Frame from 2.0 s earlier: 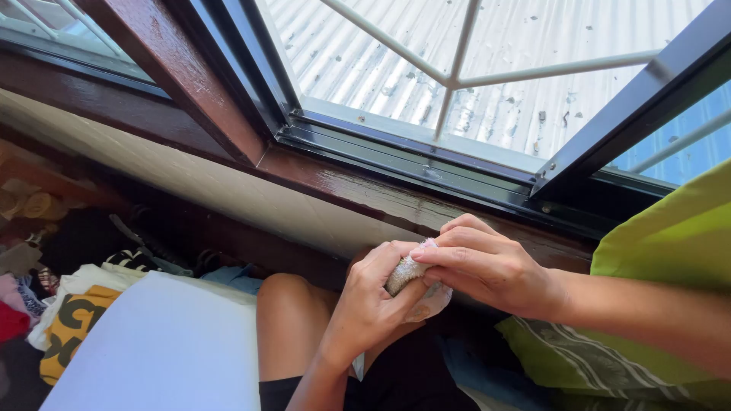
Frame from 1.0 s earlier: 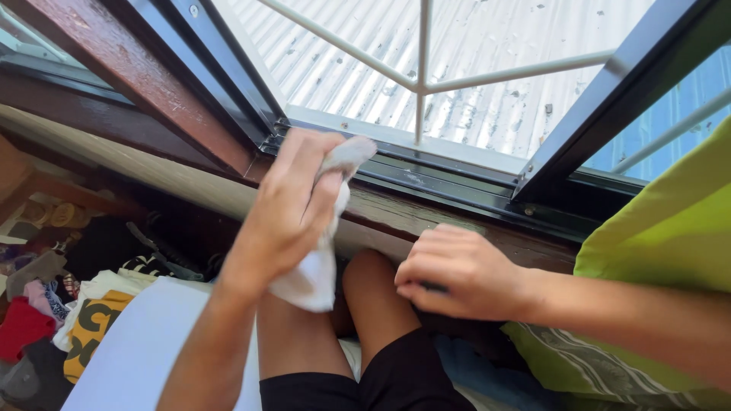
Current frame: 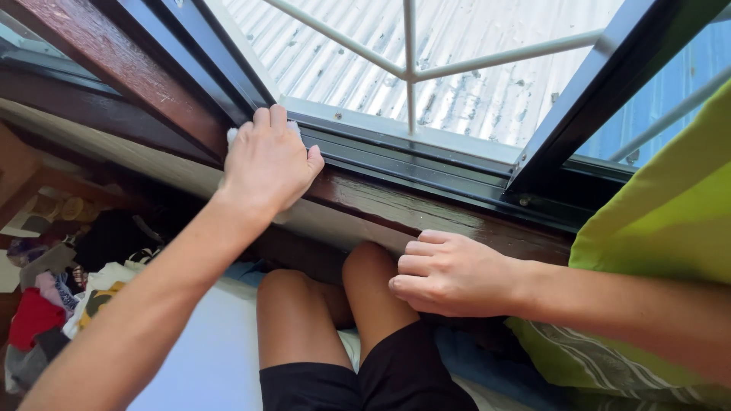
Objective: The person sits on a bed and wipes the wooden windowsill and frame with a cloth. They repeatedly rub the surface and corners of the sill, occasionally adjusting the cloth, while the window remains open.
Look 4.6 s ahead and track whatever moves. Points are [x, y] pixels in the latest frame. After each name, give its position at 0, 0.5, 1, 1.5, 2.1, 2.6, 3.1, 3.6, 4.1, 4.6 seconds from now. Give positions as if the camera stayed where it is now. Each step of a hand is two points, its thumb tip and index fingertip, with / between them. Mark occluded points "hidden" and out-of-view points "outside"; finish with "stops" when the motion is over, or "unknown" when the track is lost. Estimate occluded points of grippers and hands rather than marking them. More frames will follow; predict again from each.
pale patterned cleaning cloth: [263, 160] [338, 207] [394, 204] [195, 157] [275, 194] [265, 211] [331, 224] [209, 190] [336, 236] [363, 240]
left hand: [315, 157]/[286, 145] [362, 169]/[349, 181] [472, 197]/[456, 205] [261, 145]/[260, 146] [287, 148]/[286, 156] [265, 141]/[262, 146] [343, 170]/[338, 175] [272, 147]/[269, 151] [365, 179]/[361, 176] [386, 180]/[381, 182]
right hand: [399, 293]/[415, 290] [390, 302]/[412, 307] [401, 305]/[417, 303] [410, 310]/[423, 304] [409, 309]/[416, 301] [394, 276]/[387, 267] [398, 262]/[385, 249] [400, 266]/[391, 251] stops

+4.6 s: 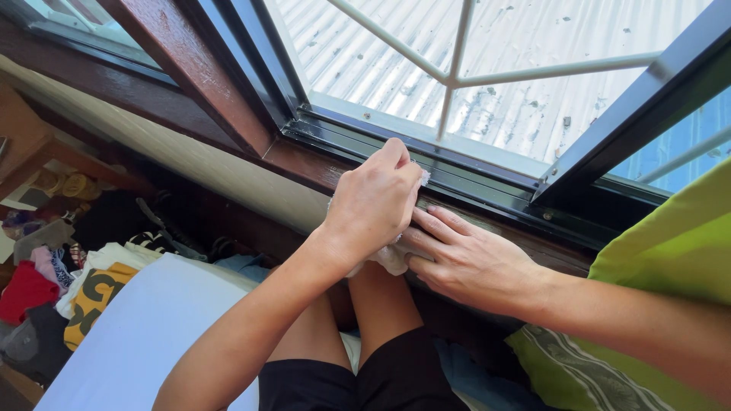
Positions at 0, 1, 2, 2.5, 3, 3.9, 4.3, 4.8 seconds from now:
pale patterned cleaning cloth: [386, 242] [372, 224] [402, 279] [415, 282] [420, 287] [411, 270] [379, 268] [426, 279]
left hand: [415, 184]/[409, 185] [344, 174]/[364, 171] [387, 274]/[394, 259] [388, 278]/[361, 265] [412, 274]/[421, 268] [376, 280]/[359, 294] [307, 276]/[317, 276] [432, 299]/[399, 272]
right hand: [420, 273]/[414, 259] [410, 262]/[397, 240] [425, 248]/[420, 242] [435, 251]/[424, 253] [422, 278]/[408, 260] [438, 231]/[445, 228] [428, 242]/[422, 231] [429, 263]/[412, 247]

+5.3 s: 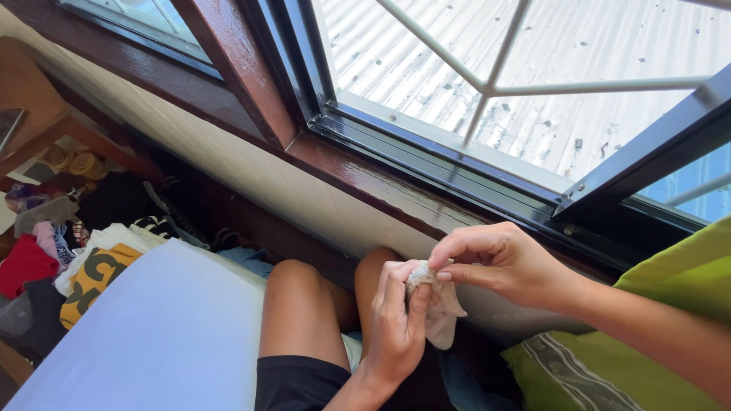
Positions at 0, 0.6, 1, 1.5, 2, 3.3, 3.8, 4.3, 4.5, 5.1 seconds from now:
pale patterned cleaning cloth: [436, 301] [436, 297] [418, 298] [438, 331] [431, 306] [403, 297] [338, 256] [312, 218] [329, 226] [353, 230]
left hand: [422, 285]/[426, 268] [434, 288]/[426, 277] [413, 284]/[410, 287] [430, 320]/[436, 314] [447, 285]/[437, 266] [422, 256]/[422, 250] [309, 180]/[312, 167] [312, 143]/[310, 148] [311, 143]/[315, 141] [362, 165]/[371, 166]
right hand: [440, 278]/[433, 272] [443, 283]/[433, 278] [438, 282]/[424, 276] [460, 283]/[444, 276] [453, 258]/[446, 261] [446, 253]/[439, 249] [444, 249]/[440, 243] [443, 257]/[435, 260] [442, 259]/[432, 263] [432, 269]/[428, 272]

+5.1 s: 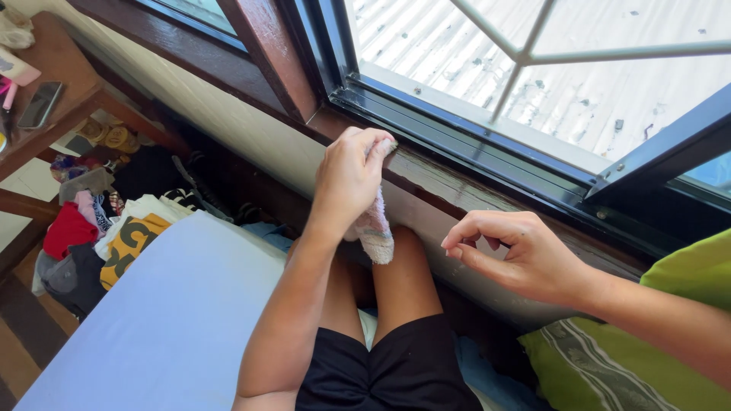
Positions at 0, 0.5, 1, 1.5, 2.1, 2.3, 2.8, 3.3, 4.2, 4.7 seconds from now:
pale patterned cleaning cloth: [371, 208] [333, 185] [392, 218] [418, 259] [326, 211] [419, 240] [409, 227] [446, 255] [312, 190] [335, 200]
left hand: [383, 141]/[392, 142] [333, 129]/[333, 121] [401, 156]/[399, 163] [477, 194]/[476, 192] [394, 151]/[393, 150] [438, 174]/[435, 174] [506, 214]/[500, 218] [525, 215]/[535, 215] [317, 130]/[319, 118] [314, 142]/[316, 127]
right hand: [452, 249]/[447, 252] [453, 247]/[447, 255] [444, 270]/[446, 279] [441, 280]/[454, 283] [442, 277]/[449, 281] [439, 281]/[450, 285] [439, 305]/[446, 305] [448, 306]/[447, 307] [447, 303]/[454, 305] [448, 306]/[447, 308]

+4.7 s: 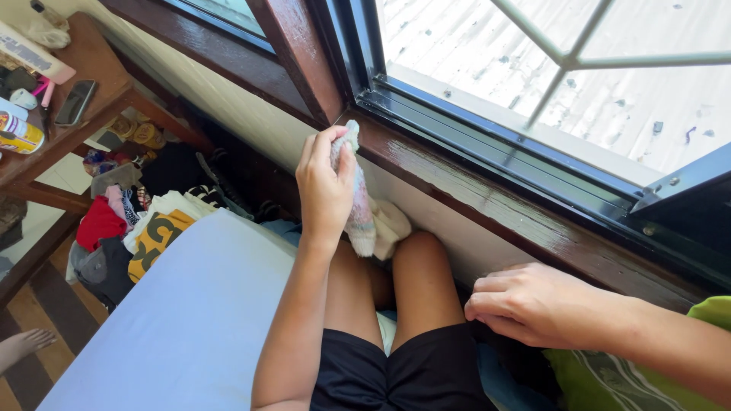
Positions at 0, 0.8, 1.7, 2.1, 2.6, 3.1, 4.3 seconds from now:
pale patterned cleaning cloth: [362, 205] [332, 183] [352, 204] [355, 194] [347, 209] [349, 192] [359, 185]
left hand: [342, 146]/[344, 131] [337, 121]/[349, 131] [356, 137]/[354, 133] [344, 110]/[347, 126] [357, 132]/[353, 140] [354, 124]/[347, 140] [359, 129]/[363, 124]
right hand: [477, 320]/[475, 322] [479, 319]/[478, 322] [492, 253]/[466, 205] [494, 256]/[466, 209] stops

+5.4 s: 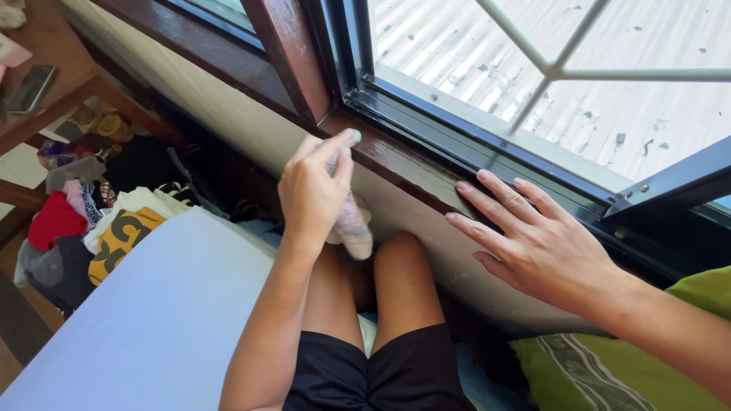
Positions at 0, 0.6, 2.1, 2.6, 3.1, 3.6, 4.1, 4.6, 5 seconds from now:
pale patterned cleaning cloth: [349, 208] [342, 211] [344, 202] [337, 204] [329, 208] [328, 206] [336, 214] [335, 213] [347, 212]
left hand: [342, 152]/[354, 131] [333, 151]/[337, 125] [345, 166]/[343, 123] [337, 160]/[342, 118] [344, 156]/[336, 114] [345, 147]/[334, 112] [344, 153]/[341, 117] [344, 147]/[344, 118] [349, 160]/[352, 125]

